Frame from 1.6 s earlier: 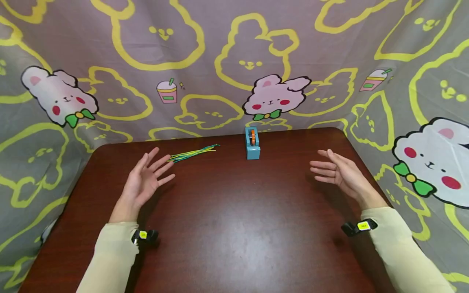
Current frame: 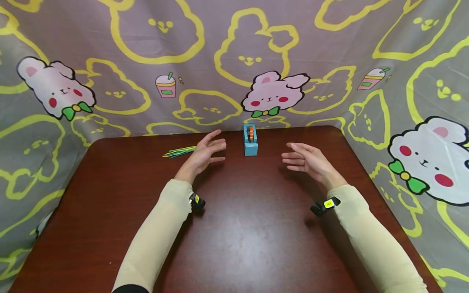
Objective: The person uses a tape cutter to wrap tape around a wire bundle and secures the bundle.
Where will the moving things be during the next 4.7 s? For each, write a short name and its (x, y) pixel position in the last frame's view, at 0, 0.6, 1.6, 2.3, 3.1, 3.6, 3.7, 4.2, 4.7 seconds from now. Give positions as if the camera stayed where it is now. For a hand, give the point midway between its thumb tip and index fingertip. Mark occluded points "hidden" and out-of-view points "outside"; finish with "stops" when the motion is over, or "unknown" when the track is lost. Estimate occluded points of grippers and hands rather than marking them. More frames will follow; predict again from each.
left hand: (222, 137) (237, 136) (246, 137) stops
right hand: (289, 145) (278, 143) (258, 142) (252, 143) stops

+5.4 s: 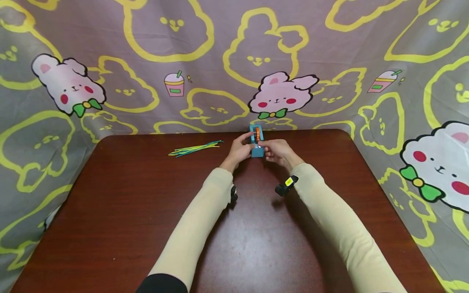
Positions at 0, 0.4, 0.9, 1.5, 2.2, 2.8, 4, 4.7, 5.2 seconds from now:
translucent orange tape strip: (258, 143) (259, 145) (259, 146) (259, 147) (259, 148) (261, 150) (263, 155) (263, 157) (265, 158)
right hand: (259, 145) (260, 146) (260, 147) (260, 151) (261, 153) (262, 156) (265, 164) (265, 167) (266, 170)

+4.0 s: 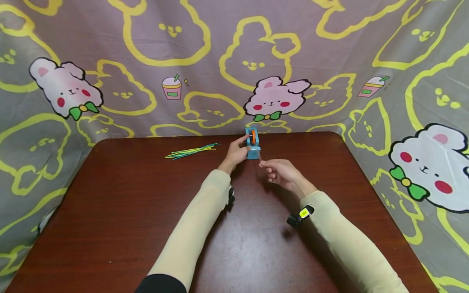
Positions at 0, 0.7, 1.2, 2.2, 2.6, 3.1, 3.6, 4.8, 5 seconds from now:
translucent orange tape strip: (259, 156) (259, 159) (260, 160) (259, 163) (260, 165) (261, 166) (262, 169) (263, 171) (263, 174)
right hand: (261, 165) (261, 168) (261, 171) (262, 178) (263, 180) (264, 183) (266, 186) (268, 193) (268, 196)

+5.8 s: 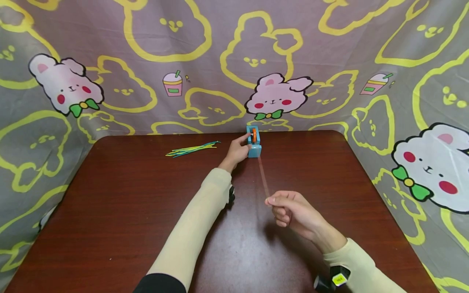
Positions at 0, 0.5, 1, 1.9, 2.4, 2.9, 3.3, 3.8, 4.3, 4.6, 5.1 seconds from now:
translucent orange tape strip: (263, 177) (262, 179) (266, 184) (266, 187) stops
left hand: (250, 138) (250, 138) (250, 138) (250, 138) (245, 137) (234, 138) (216, 139) (195, 141) (189, 144) stops
right hand: (268, 204) (269, 212) (276, 220) (274, 226) (273, 225) (273, 225) (272, 225) stops

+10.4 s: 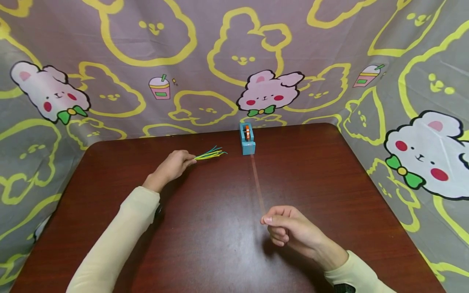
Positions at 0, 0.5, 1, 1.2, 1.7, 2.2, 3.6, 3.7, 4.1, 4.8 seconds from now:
yellow and green wire bundle: (196, 159) (211, 165) (224, 172) (231, 176) (243, 184) (251, 191) (258, 204) stops
left hand: (196, 160) (210, 167) (224, 174) (230, 177) (242, 187) (251, 196) (255, 212) stops
right hand: (265, 225) (265, 224) (265, 224) (266, 224) (267, 224) (268, 224) (265, 228) (264, 228) (260, 215) (263, 205)

